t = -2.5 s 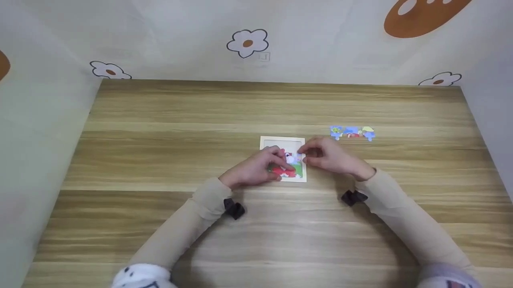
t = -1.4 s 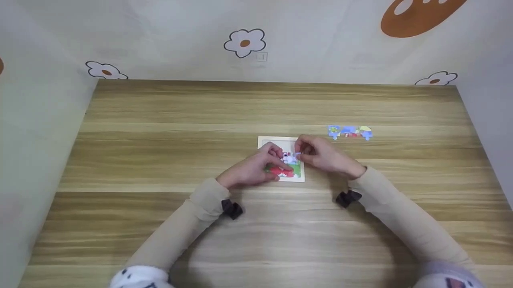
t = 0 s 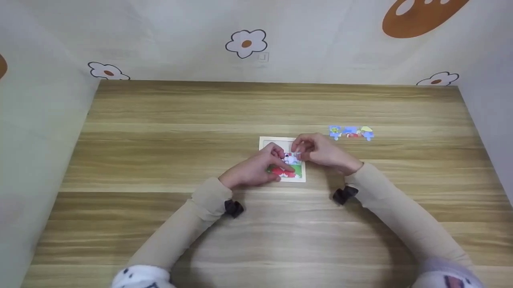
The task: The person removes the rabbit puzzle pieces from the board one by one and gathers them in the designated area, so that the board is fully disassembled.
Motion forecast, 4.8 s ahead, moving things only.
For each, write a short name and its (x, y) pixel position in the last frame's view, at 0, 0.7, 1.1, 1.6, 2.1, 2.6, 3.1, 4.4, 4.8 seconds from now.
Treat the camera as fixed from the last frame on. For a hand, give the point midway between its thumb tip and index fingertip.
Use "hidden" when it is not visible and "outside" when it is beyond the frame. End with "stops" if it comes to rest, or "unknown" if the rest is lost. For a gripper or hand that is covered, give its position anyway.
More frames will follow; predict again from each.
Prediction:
white and green edge puzzle piece: (295, 158) (294, 159) (299, 157) (319, 154) (335, 151) (351, 152) (366, 148) stops
right hand: (295, 159) (293, 157) (297, 157) (317, 153) (333, 151) (350, 150) (365, 147) (370, 143) (369, 143)

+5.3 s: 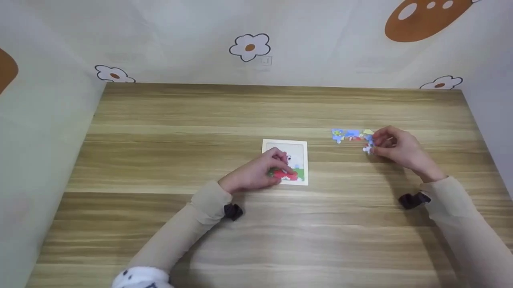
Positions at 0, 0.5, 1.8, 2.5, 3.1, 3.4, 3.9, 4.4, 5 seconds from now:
animal face puzzle piece: (289, 158) (289, 158) (289, 158) (286, 158) (287, 157) (292, 154) (301, 153) (311, 152) (329, 148)
left hand: (283, 179) (272, 177) stops
right hand: (368, 147) (346, 150) (291, 158) (289, 158) (287, 157) (293, 154) (301, 152) (312, 151) (331, 147)

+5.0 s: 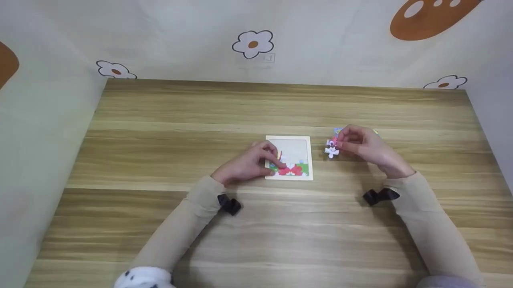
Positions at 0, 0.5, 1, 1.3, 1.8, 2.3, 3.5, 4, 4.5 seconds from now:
animal face puzzle piece: (332, 147) (350, 143) (360, 145) (359, 148) (360, 147) (360, 146) (359, 147) hidden hidden
right hand: (333, 146) (352, 141) (364, 144) (363, 146) (361, 146) (360, 145) (359, 147) (339, 151) (315, 154)

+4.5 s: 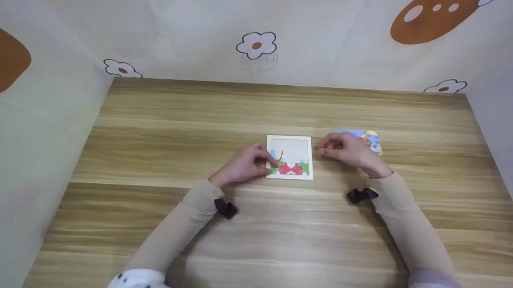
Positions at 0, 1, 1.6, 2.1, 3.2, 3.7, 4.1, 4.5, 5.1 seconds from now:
blue and cream edge puzzle piece: (277, 155) (277, 155) (277, 155) (277, 155) (277, 152) (287, 151) (297, 150) (312, 148) (330, 144)
right hand: (315, 154) (282, 157) (279, 155) (280, 157) (278, 152) (288, 152) (299, 151) (311, 147) (331, 143)

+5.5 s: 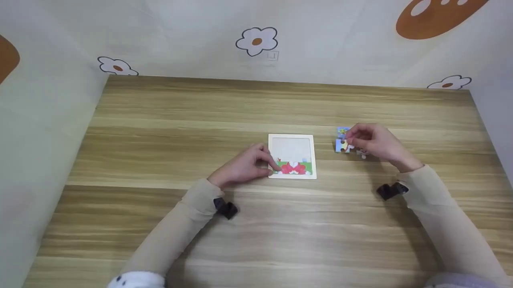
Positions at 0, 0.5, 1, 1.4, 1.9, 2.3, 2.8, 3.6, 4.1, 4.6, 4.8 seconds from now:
left hand: (272, 175) (272, 175) (272, 175) (272, 175) (272, 175) (272, 175) (281, 171) stops
right hand: (344, 142) (349, 144) (347, 145) (348, 144) (347, 144) (347, 144) (334, 154) (316, 162) (305, 166) stops

